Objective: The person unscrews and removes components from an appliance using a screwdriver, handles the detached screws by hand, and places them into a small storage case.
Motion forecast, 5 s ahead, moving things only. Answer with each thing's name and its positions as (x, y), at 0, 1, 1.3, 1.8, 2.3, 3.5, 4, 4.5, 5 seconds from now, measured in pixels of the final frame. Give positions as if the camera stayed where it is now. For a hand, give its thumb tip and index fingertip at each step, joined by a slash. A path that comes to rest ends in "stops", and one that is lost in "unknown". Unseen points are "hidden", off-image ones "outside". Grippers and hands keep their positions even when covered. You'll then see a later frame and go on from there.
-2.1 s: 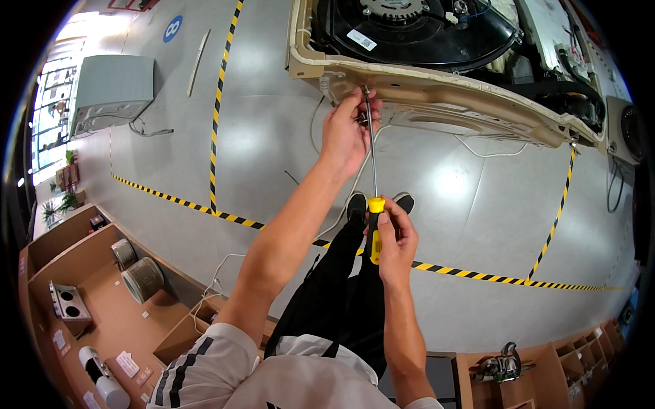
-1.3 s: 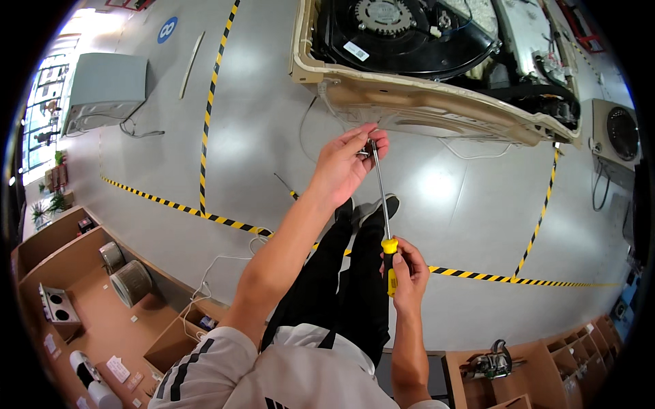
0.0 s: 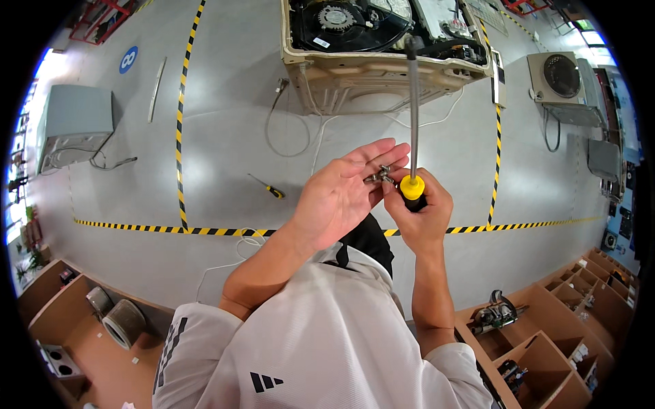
long screwdriver with yellow and black handle: (412, 179) (479, 179) (487, 179) (453, 165) (394, 141) (444, 177) (434, 169) (403, 159) (294, 133)
handful of small metal screws: (381, 175) (445, 175) (445, 186) (408, 170) (323, 128) (386, 189) (368, 175) (346, 173) (234, 151)
single small metal screw: (395, 184) (456, 183) (465, 186) (427, 173) (362, 149) hidden (414, 177) (381, 174) (273, 158)
left hand: (360, 160)/(394, 144) (438, 168)/(452, 150) (433, 178)/(450, 157) (406, 174)/(417, 128) (319, 140)/(341, 91) (373, 193)/(405, 123) (361, 176)/(380, 128) (338, 180)/(355, 128) (234, 159)/(235, 115)
right hand: (387, 188)/(395, 175) (454, 189)/(458, 190) (464, 190)/(467, 191) (427, 177)/(431, 178) (357, 154)/(362, 154) (413, 184)/(417, 183) (420, 180)/(409, 182) (381, 178)/(381, 170) (271, 161)/(273, 157)

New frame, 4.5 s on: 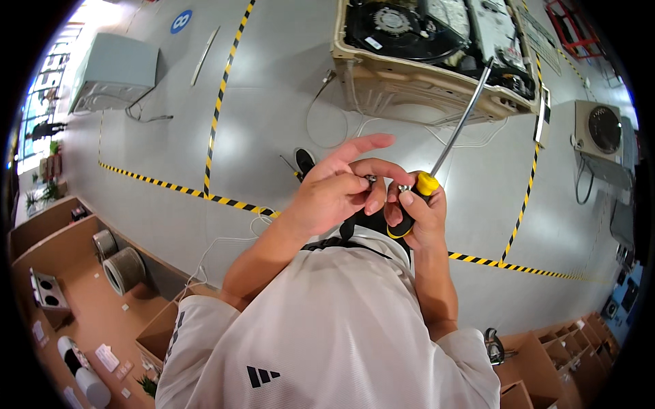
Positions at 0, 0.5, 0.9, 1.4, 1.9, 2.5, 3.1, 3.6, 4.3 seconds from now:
long screwdriver with yellow and black handle: (429, 179) (327, 129) (254, 101) (219, 86) (204, 36) outside outside outside outside
handful of small metal screws: (369, 180) (264, 135) hidden hidden hidden hidden hidden hidden hidden
single small metal screw: (403, 189) (301, 148) (228, 123) (201, 107) (192, 51) hidden hidden hidden hidden
left hand: (360, 185)/(388, 137) (263, 141)/(272, 100) (204, 121)/(212, 109) (180, 111)/(190, 103) (180, 61)/(186, 54) outside outside outside outside
right hand: (403, 193)/(405, 185) (298, 151)/(302, 147) (228, 123)/(237, 119) (199, 107)/(207, 105) (191, 50)/(195, 53) outside outside outside outside

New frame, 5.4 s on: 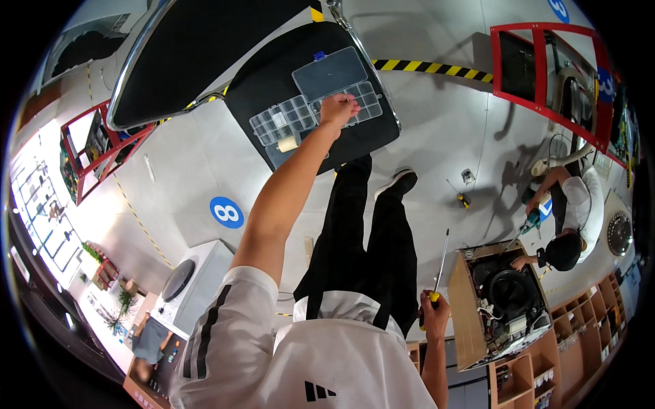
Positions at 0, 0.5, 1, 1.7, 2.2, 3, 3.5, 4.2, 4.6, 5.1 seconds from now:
long screwdriver with yellow and black handle: (435, 290) (427, 290) (424, 291) (422, 291) (420, 287) (426, 285) (426, 290) (327, 303) (311, 301) (344, 326)
left hand: (352, 103)/(354, 98) (350, 93)/(351, 89) (353, 95)/(352, 88) (350, 97)/(352, 89) (323, 120)/(329, 117) (334, 196)/(338, 196) (312, 189)/(314, 191) (354, 192)/(352, 193) (408, 255)/(405, 251) (427, 275)/(423, 272)
right hand: (424, 294)/(423, 294) (416, 295)/(415, 296) (413, 295)/(412, 296) (411, 294)/(410, 294) (408, 292)/(408, 291) (416, 287)/(414, 287) (416, 295)/(423, 286) (326, 301)/(321, 301) (311, 299)/(308, 297) (347, 325)/(342, 322)

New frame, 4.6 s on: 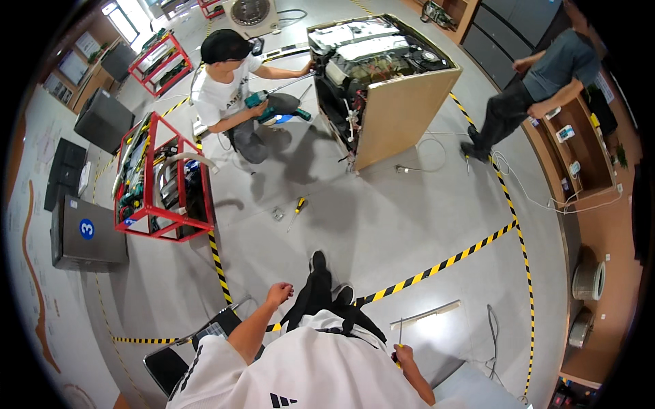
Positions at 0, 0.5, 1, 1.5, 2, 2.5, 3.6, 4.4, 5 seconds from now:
long screwdriver with yellow and black handle: (400, 345) (426, 303) (449, 261) (493, 218) (487, 186) (476, 138) (472, 128) (467, 128) (465, 137)
left hand: (290, 285)/(293, 286) (326, 243)/(327, 246) (341, 206)/(342, 210) (384, 200)/(384, 204) (390, 180)/(393, 184) (385, 167)/(387, 170) (407, 163)/(407, 169) (400, 150)/(405, 153) (396, 144)/(403, 153)
right hand: (394, 345)/(394, 348) (420, 302)/(421, 307) (444, 260)/(443, 265) (490, 218)/(491, 222) (483, 187)/(485, 191) (473, 139)/(475, 143) (470, 130)/(472, 134) (465, 128)/(466, 136) (463, 138)/(465, 145)

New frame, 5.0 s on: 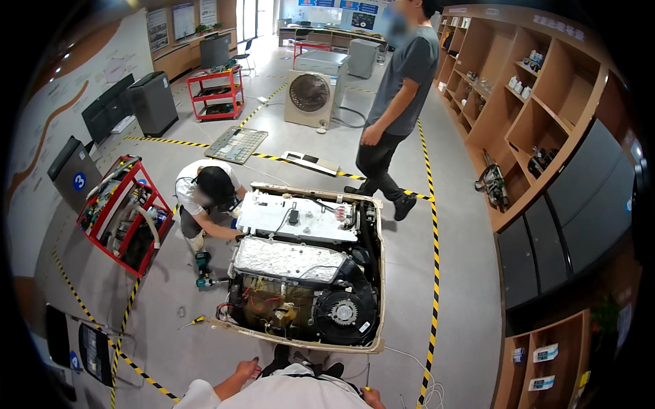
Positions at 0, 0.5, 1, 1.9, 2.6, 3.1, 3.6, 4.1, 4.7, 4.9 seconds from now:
left hand: (257, 358)/(260, 369) (261, 365)/(261, 371) (260, 366)/(260, 373) (258, 368)/(259, 373) (259, 373)/(260, 376) (258, 371)/(258, 376) (259, 372)/(260, 377) (256, 370)/(259, 374) (129, 205)/(124, 190) (137, 186)/(129, 168)
right hand: (361, 387)/(360, 393) (364, 385)/(361, 388) (358, 388)/(360, 393) (361, 387)/(363, 391) (361, 383)/(363, 386) (358, 387)/(361, 390) (360, 386)/(362, 389) (358, 380)/(364, 382) (349, 357)/(355, 361) (354, 368)/(360, 372)

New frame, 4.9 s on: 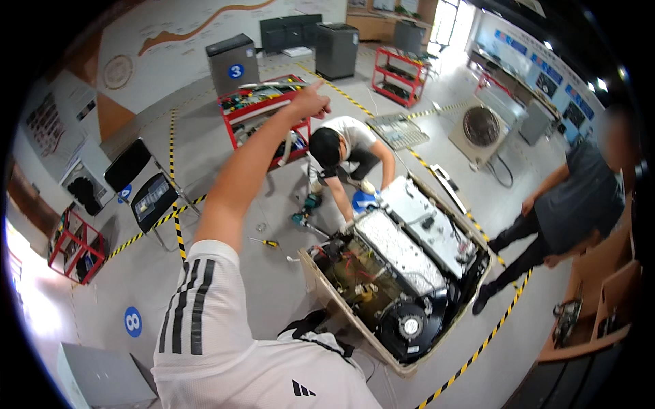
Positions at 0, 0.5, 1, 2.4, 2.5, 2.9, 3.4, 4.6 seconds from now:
long screwdriver with yellow and black handle: (361, 391) (361, 392) (360, 394) (472, 262) (462, 257) (457, 262) (417, 279) (337, 360)
left hand: (325, 103)/(322, 84) (277, 249)/(277, 249) (266, 343)/(267, 343) (269, 320)/(271, 324) (265, 320)/(267, 324) (262, 318)/(264, 323) (240, 293)/(241, 297) (307, 274)/(310, 278)
right hand: (362, 374)/(361, 380) (355, 392)/(352, 397) (354, 394)/(352, 398) (466, 265)/(474, 262) (460, 262)/(467, 257) (454, 264)/(461, 260) (419, 276)/(417, 275) (331, 359)/(338, 353)

